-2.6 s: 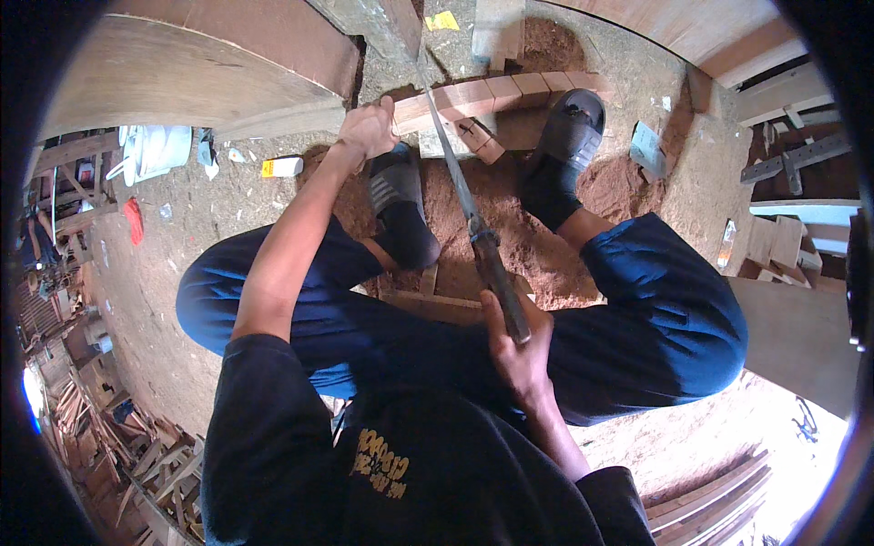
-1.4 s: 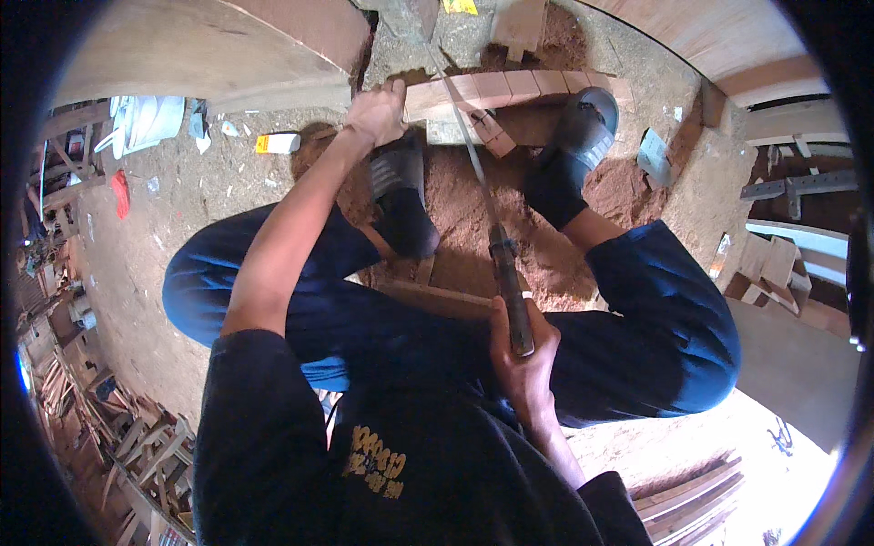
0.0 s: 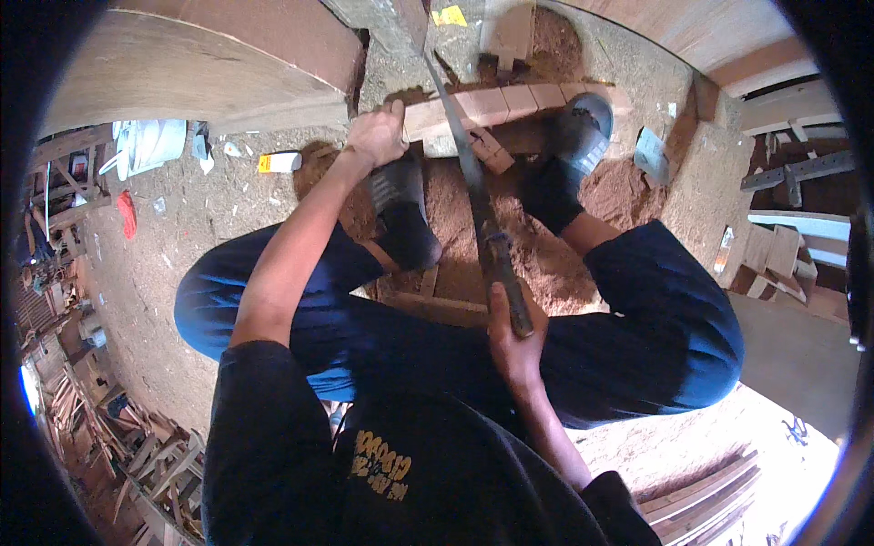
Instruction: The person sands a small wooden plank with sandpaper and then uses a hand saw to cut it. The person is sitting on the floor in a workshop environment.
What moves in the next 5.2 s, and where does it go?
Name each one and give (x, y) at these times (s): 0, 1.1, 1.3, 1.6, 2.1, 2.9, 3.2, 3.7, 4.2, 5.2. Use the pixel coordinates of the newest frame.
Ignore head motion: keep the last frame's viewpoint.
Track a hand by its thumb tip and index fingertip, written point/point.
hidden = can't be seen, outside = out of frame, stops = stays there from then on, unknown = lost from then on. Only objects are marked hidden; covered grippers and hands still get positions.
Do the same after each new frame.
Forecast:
hand saw: (483, 216) (477, 204) (490, 208) (485, 213) (496, 223) (499, 212) (499, 207) (510, 212) (510, 214) (516, 230)
curved wooden plank with saw cuts: (492, 105) (492, 94) (491, 94) (493, 94) (489, 95) (498, 90) (491, 92) (485, 90) (485, 88) (492, 70)
left hand: (399, 138)/(391, 112) (411, 133)/(392, 107) (410, 134)/(395, 106) (411, 132)/(397, 106) (413, 134)/(399, 105) (417, 131)/(402, 99) (411, 129)/(399, 101) (413, 128)/(400, 102) (408, 128)/(395, 100) (383, 80)/(384, 64)
right hand: (495, 276)/(491, 291) (480, 290)/(498, 301) (502, 300)/(521, 308) (502, 314)/(518, 319) (519, 320)/(533, 318) (522, 315)/(537, 317) (528, 301)/(541, 306) (540, 316)/(552, 318) (545, 311)/(558, 314) (537, 358)/(554, 365)

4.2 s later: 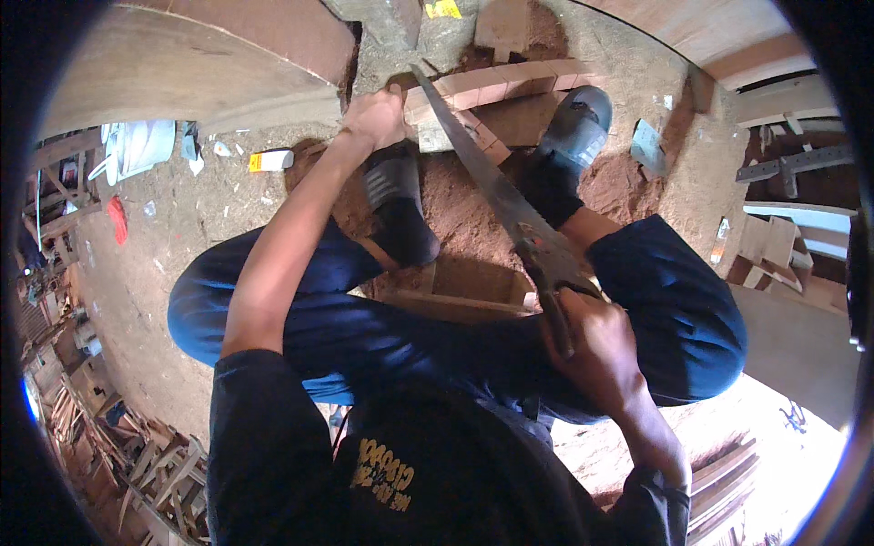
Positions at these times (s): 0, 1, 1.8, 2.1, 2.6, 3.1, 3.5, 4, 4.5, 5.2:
hand saw: (513, 212) (521, 228) (526, 216) (535, 210) (539, 189) (533, 159) (526, 149) (527, 180) (517, 194) (520, 92)
curved wooden plank with saw cuts: (482, 85) (492, 66) (509, 66) (511, 37) (492, 29) (505, 39) (498, 29) (497, 29) (494, 34) (523, 40)
left hand: (404, 125)/(391, 96) (381, 76)/(382, 59) (395, 62)/(391, 46) (418, 10)/outside outside outside outside outside outside outside
right hand: (550, 310)/(563, 312) (545, 357)/(561, 364) (542, 347)/(559, 352) (534, 346)/(550, 352) (538, 318)/(553, 326) (531, 301)/(547, 303) (526, 299)/(541, 301) (539, 339)/(558, 341) (531, 341)/(551, 341) (503, 217)/(520, 220)

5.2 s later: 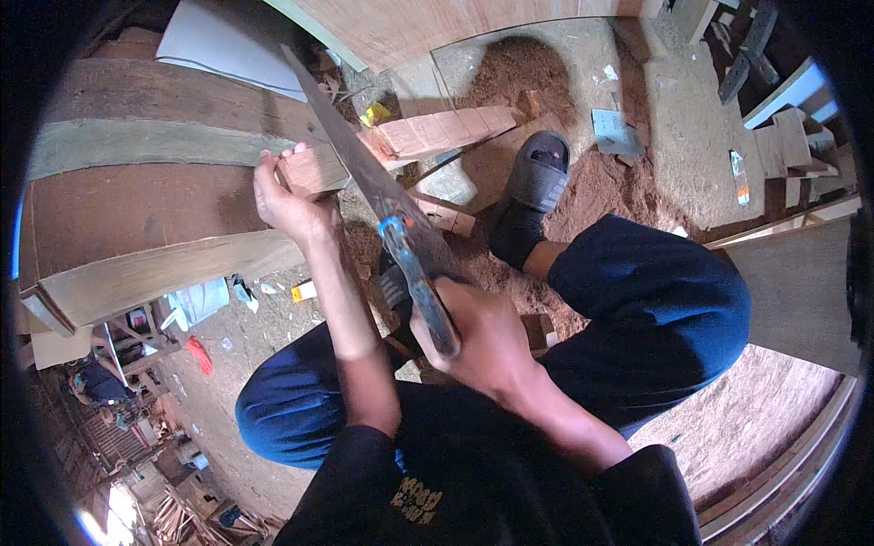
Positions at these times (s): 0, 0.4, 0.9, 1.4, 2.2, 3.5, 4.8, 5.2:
hand saw: (392, 212) (403, 200) (402, 224) (411, 229) (412, 231) (455, 220) (436, 254) (429, 243)
right hand: (420, 313)/(439, 308) (433, 308)/(450, 298) (444, 333)/(459, 324) (452, 335)/(462, 325) (447, 343)/(464, 330) (482, 314)/(491, 307) (475, 355)/(480, 350) (473, 351)/(484, 343)

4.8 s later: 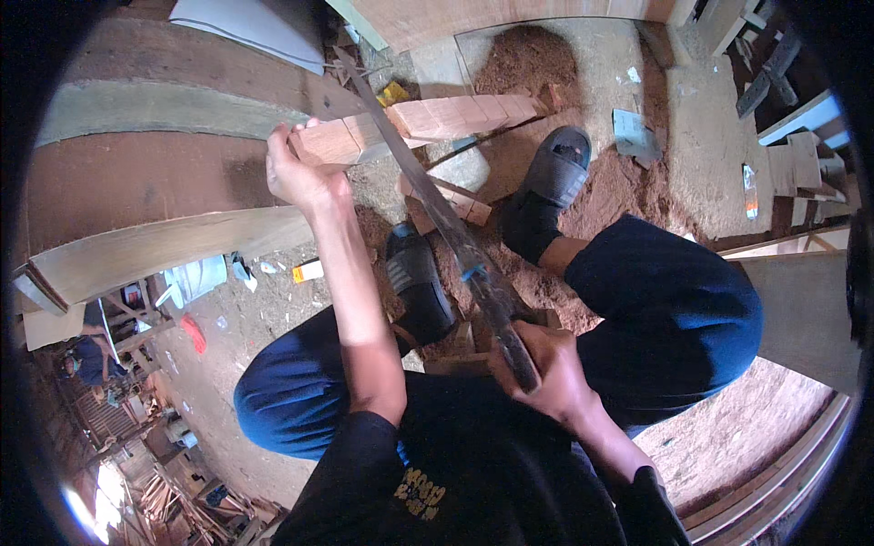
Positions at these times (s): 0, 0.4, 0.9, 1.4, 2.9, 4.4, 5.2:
hand saw: (457, 239) (452, 227) (443, 192) (455, 230) (497, 205) (488, 149) (462, 158)
curved wooden plank with saw cuts: (417, 121) (418, 118) (423, 116) (423, 121) (414, 90) (432, 66) (434, 81)
left hand: (281, 128)/(285, 127) (280, 129)/(288, 127) (286, 120)/(293, 115) (283, 124)/(292, 122) (302, 53)/(310, 60) (302, 21)/(332, 6) (281, 58)/(302, 46)
right hand: (492, 347)/(497, 341) (492, 343)/(503, 335) (479, 317)/(488, 310) (489, 352)/(501, 339) (526, 319)/(533, 328) (515, 287)/(524, 289) (489, 291)/(507, 280)

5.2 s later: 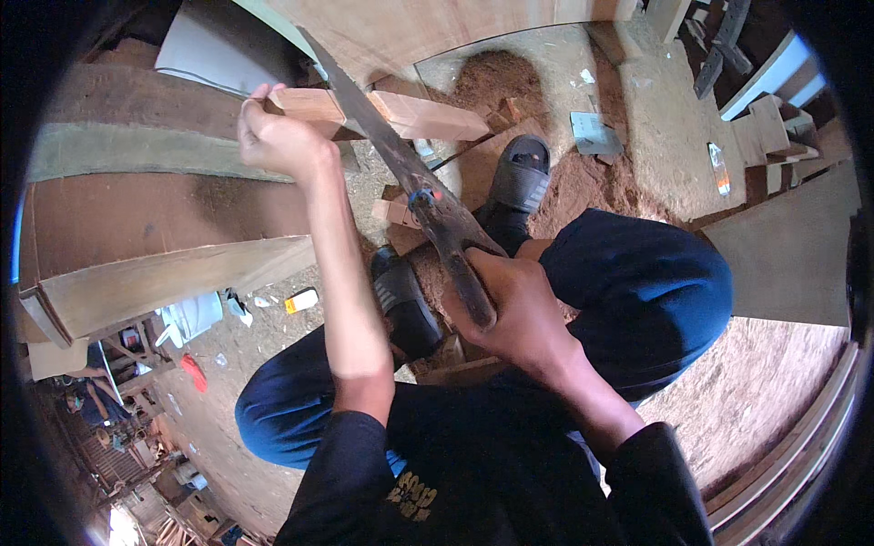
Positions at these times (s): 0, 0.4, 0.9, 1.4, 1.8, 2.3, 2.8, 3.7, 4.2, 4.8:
hand saw: (417, 180) (438, 193) (441, 228) (421, 218) (417, 228) (417, 192) (409, 199) (411, 198) (409, 177) (407, 183)
curved wooden plank with saw cuts: (389, 115) (383, 117) (359, 132) (358, 142) (348, 152) (362, 151) stops
left hand: (256, 106)/(273, 94) (247, 114)/(264, 100) (233, 144)/(246, 129) (237, 160)/(248, 145) (234, 180)/(243, 166) (248, 175)/(259, 158) (239, 178)/(249, 162) (245, 178)/(258, 160) (252, 185)/(264, 167) (246, 183)/(258, 164)
right hand: (454, 295)/(470, 283) (469, 285)/(483, 283) (506, 315)/(500, 322) (476, 277)/(476, 289) (482, 316)/(485, 326) (471, 273)/(464, 276) (469, 265)/(475, 283) (469, 277)/(471, 287) (474, 220)/(488, 241) (466, 252)/(473, 268)

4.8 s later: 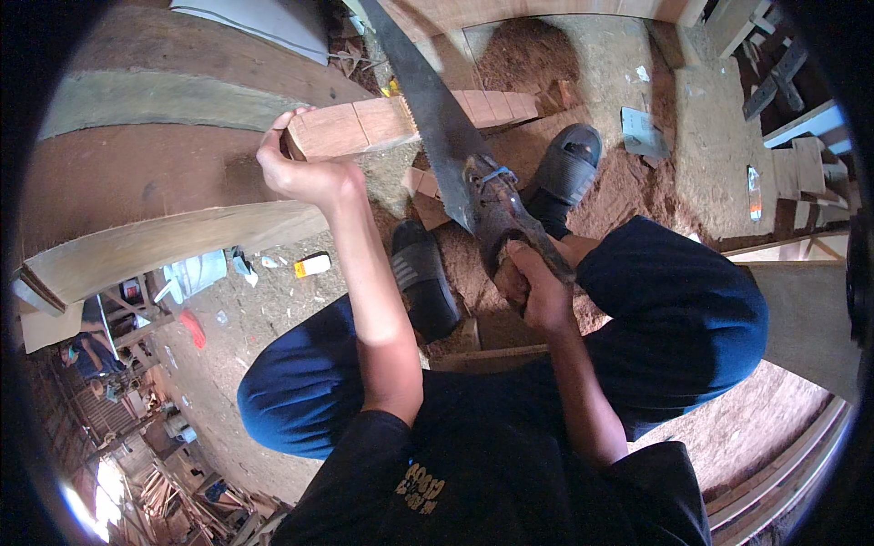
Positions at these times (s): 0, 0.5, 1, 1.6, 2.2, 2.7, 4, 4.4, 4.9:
hand saw: (457, 157) (463, 138) (460, 184) (460, 146) (447, 153) (453, 171) (460, 182) (459, 182) (455, 208)
curved wooden plank with saw cuts: (404, 119) (411, 119) (397, 117) (405, 121) (395, 123) (395, 121) (416, 106) (425, 106) (426, 107)
left hand: (270, 138)/(285, 117) (280, 130)/(297, 109) (267, 132)/(282, 112) (280, 136)/(297, 116) (269, 142)/(283, 122) (270, 140)/(284, 120) (285, 107)/(304, 89) (290, 113)/(306, 93) (279, 117)/(293, 98)
right hand: (514, 242)/(519, 262) (506, 222)/(508, 244) (513, 261)/(513, 274) (531, 208)/(531, 230) (503, 236)/(503, 249) (511, 254)/(512, 270) (490, 296)/(498, 293) (477, 307)/(488, 292) (485, 331)/(497, 321)

